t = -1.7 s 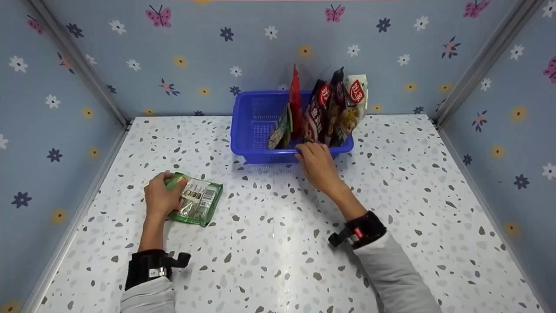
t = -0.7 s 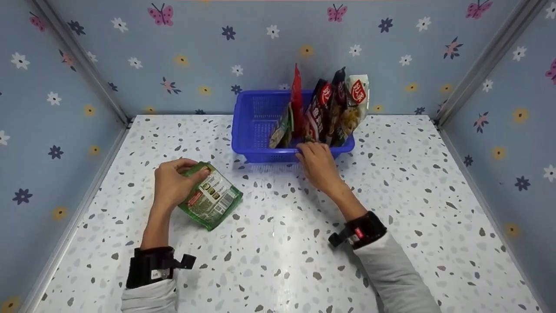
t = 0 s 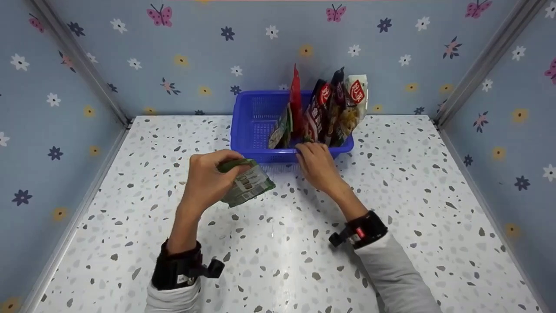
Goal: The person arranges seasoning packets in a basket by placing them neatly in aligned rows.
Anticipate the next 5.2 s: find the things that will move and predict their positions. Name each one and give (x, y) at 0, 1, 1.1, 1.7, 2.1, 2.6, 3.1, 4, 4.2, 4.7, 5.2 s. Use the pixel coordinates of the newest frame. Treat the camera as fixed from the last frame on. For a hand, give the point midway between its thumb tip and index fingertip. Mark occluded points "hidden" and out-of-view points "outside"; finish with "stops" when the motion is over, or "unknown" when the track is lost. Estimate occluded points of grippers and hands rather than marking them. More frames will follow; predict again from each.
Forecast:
green and orange seasoning packet: (245, 182) (277, 181) (277, 181) (285, 185) (284, 183) (293, 163) (301, 152) (302, 152) (302, 153) (301, 153) (293, 145)
left hand: (242, 160) (277, 163) (278, 164) (282, 166) (282, 165) (266, 140) (277, 145) (291, 160) (290, 160) (289, 159) (280, 149)
right hand: (289, 147) (283, 164) (280, 168) (278, 174) (280, 176) (296, 156) (305, 144) (307, 144) (307, 145) (306, 145) (306, 133)

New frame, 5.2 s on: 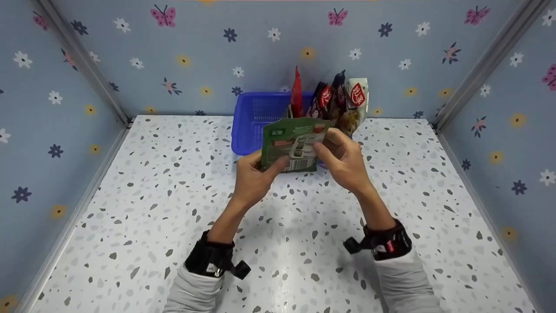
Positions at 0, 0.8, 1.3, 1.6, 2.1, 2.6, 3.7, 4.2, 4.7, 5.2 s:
green and orange seasoning packet: (294, 146) (290, 141) (298, 146) (300, 147) (304, 146) (321, 136) (322, 135) (317, 137) (303, 130) (277, 115)
left hand: (281, 150) (271, 145) (280, 153) (284, 156) (286, 156) (280, 155) (243, 148) stops
right hand: (307, 134) (298, 143) (301, 143) (303, 144) (306, 145) (324, 138) (325, 139) (319, 136) (303, 128) (275, 108)

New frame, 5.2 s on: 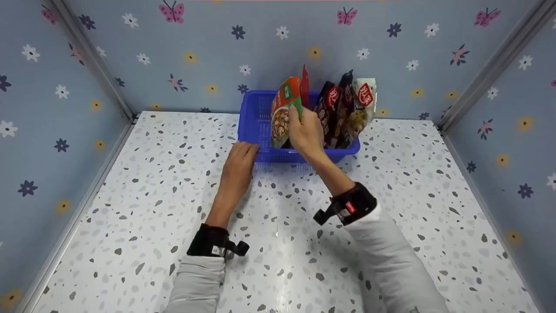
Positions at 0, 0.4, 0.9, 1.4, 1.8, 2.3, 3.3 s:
green and orange seasoning packet: (285, 113) (275, 114) (268, 119) (265, 124) (269, 125) (274, 125) (279, 127)
right hand: (283, 107) (269, 108) (263, 118) (261, 125) (264, 125) (268, 125) (276, 122)

